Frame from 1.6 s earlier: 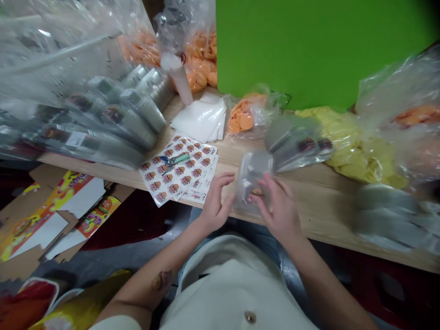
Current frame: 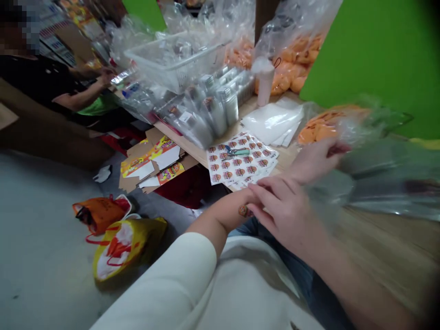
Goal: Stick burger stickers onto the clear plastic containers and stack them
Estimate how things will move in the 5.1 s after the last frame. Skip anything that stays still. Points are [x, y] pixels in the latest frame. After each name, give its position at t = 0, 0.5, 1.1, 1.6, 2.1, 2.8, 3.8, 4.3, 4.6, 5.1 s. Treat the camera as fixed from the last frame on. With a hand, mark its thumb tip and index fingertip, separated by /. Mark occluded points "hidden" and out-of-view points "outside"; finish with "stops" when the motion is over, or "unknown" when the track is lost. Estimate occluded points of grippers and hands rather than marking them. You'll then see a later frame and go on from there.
clear plastic clamshell container: [329, 194] [329, 194] [329, 194] [329, 194] [340, 197] [334, 197] outside [415, 180] hidden hidden
burger sticker: [244, 211] [240, 212] [278, 207] [319, 202] [348, 213] [324, 210] outside outside hidden hidden
left hand: [340, 153]/[351, 150] [330, 166]/[343, 167] [337, 172]/[352, 173] [315, 185]/[321, 183] [322, 227]/[322, 190] [311, 224]/[322, 214] [311, 173]/[310, 173] [217, 172]/[213, 172] [220, 177]/[217, 178] [230, 190]/[232, 196]
right hand: [265, 210]/[257, 198] [251, 211]/[248, 214] [250, 209]/[249, 212] [324, 214]/[331, 212] [357, 212]/[365, 197] [341, 210]/[357, 193] outside outside unknown

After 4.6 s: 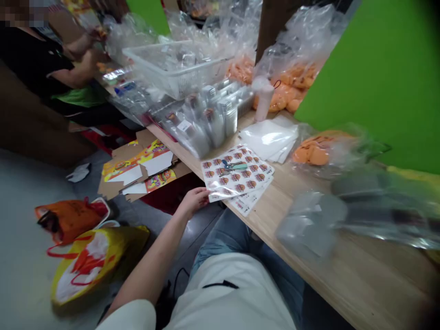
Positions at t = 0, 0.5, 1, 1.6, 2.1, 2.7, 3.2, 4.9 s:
burger sticker sheet: [232, 174] [234, 176] [234, 176] [235, 178] [234, 178] [238, 177] [238, 178] [241, 186]
burger sticker: hidden [224, 201] [227, 201] [246, 203] [198, 210] [199, 207] [202, 209] [205, 209]
left hand: [214, 191]/[210, 192] [223, 206]/[224, 212] [225, 208]/[228, 210] [225, 209]/[227, 211] [223, 205]/[223, 203] [223, 201]/[224, 200] stops

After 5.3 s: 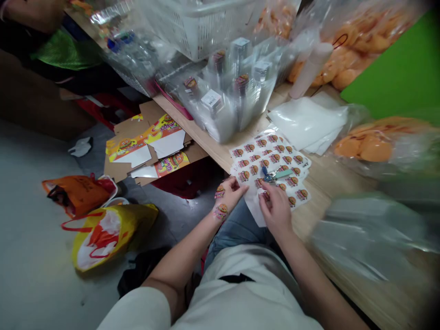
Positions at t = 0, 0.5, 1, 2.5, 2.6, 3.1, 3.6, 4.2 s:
burger sticker sheet: [269, 183] [273, 185] [272, 186] [271, 186] [275, 187] [273, 186] [276, 177] [275, 184]
burger sticker: [219, 192] [222, 195] [221, 194] [226, 186] [225, 184] [222, 177] [233, 180] [235, 193]
burger sticker: [221, 212] [223, 217] [219, 212] [227, 206] [225, 203] [219, 193] [226, 198] [228, 214]
burger sticker: hidden hidden [232, 199] [239, 190] [238, 189] [233, 185] [244, 191] [247, 199]
burger sticker: hidden hidden hidden [278, 169] [209, 204] [198, 207] [205, 207] [203, 224]
left hand: [249, 189]/[247, 184] [251, 194]/[251, 190] [250, 190]/[249, 185] [250, 180]/[254, 182] [251, 182]/[254, 174] [254, 181]/[252, 180] [259, 188]/[255, 174] [257, 186]/[256, 157]
right hand: [259, 196]/[257, 184] [254, 186]/[249, 181] [253, 210]/[251, 193] [277, 174]/[271, 170] [223, 220]/[211, 212] [270, 195]/[266, 186] [263, 192]/[263, 188] [301, 179]/[298, 174]

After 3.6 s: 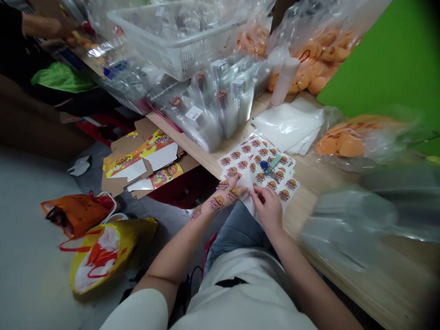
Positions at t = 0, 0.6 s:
burger sticker: [223, 185] [224, 197]
burger sticker: [217, 203] [218, 217]
burger sticker: [197, 213] [194, 228]
left hand: [246, 190]/[243, 178] [244, 188]/[240, 161]
right hand: [252, 194]/[252, 190] [283, 178]/[282, 174]

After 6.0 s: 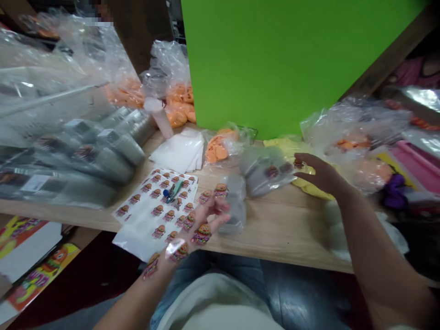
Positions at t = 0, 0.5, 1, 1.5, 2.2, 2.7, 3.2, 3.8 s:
clear plastic clamshell container: [232, 204] [231, 201] [233, 203] [233, 203] [234, 202] [269, 170] hidden hidden
burger sticker: [179, 233] [191, 231] [195, 230] [194, 228] [185, 219] [206, 227] [209, 233] [198, 226]
burger sticker: [169, 264] [174, 262] [187, 254] [183, 253] [176, 246] [197, 252] [195, 259] [188, 250]
burger sticker: [193, 243] [202, 248] [207, 242] [204, 242] [197, 228] [219, 235] [214, 237] [209, 240]
burger sticker: [139, 281] [143, 274] [162, 268] [160, 266] [149, 265] [170, 265] [163, 273] [164, 262]
burger sticker: [193, 207] [216, 210] [204, 208] [204, 206] [212, 205] [218, 204] [227, 209] [233, 213]
burger sticker: [205, 199] [232, 211] [231, 214] [230, 215] [236, 213] [288, 165] hidden hidden
right hand: [294, 174]/[293, 157] [240, 206]/[234, 204] [233, 207]/[231, 189] [233, 210]/[231, 192] [235, 229]/[234, 197] [290, 169]/[286, 158] [247, 190]/[243, 187] [234, 207]/[231, 189]

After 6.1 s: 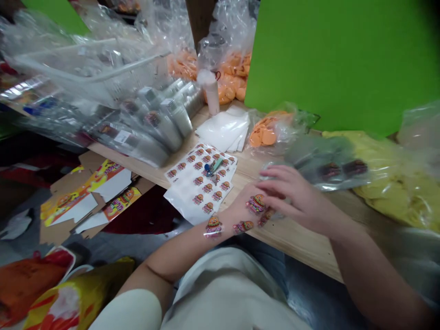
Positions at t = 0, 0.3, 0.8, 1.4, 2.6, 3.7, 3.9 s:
clear plastic clamshell container: [272, 194] [275, 190] [274, 188] [276, 187] [318, 180] [336, 164] [336, 164]
burger sticker: [257, 203] [298, 188] [277, 199] [274, 199] [337, 191] hidden hidden
burger sticker: [243, 226] [227, 219] [229, 218] [235, 219] [254, 198] [229, 199] [238, 206]
burger sticker: [264, 219] [247, 208] [248, 216] [255, 213] [280, 191] [252, 189] [257, 193]
burger sticker: [214, 226] [204, 223] [209, 220] [212, 223] [224, 203] [207, 207] [213, 212]
left hand: [278, 199]/[278, 205] [268, 196]/[275, 185] [274, 216]/[276, 181] [275, 205]/[274, 176] [336, 195]/[325, 189] [290, 179]/[282, 189] [282, 181]/[277, 189]
right hand: [271, 201]/[259, 190] [302, 187]/[296, 181] [280, 193]/[270, 175] [286, 195]/[297, 166] [326, 210]/[331, 174] [377, 177]/[389, 148] [367, 171]/[360, 155]

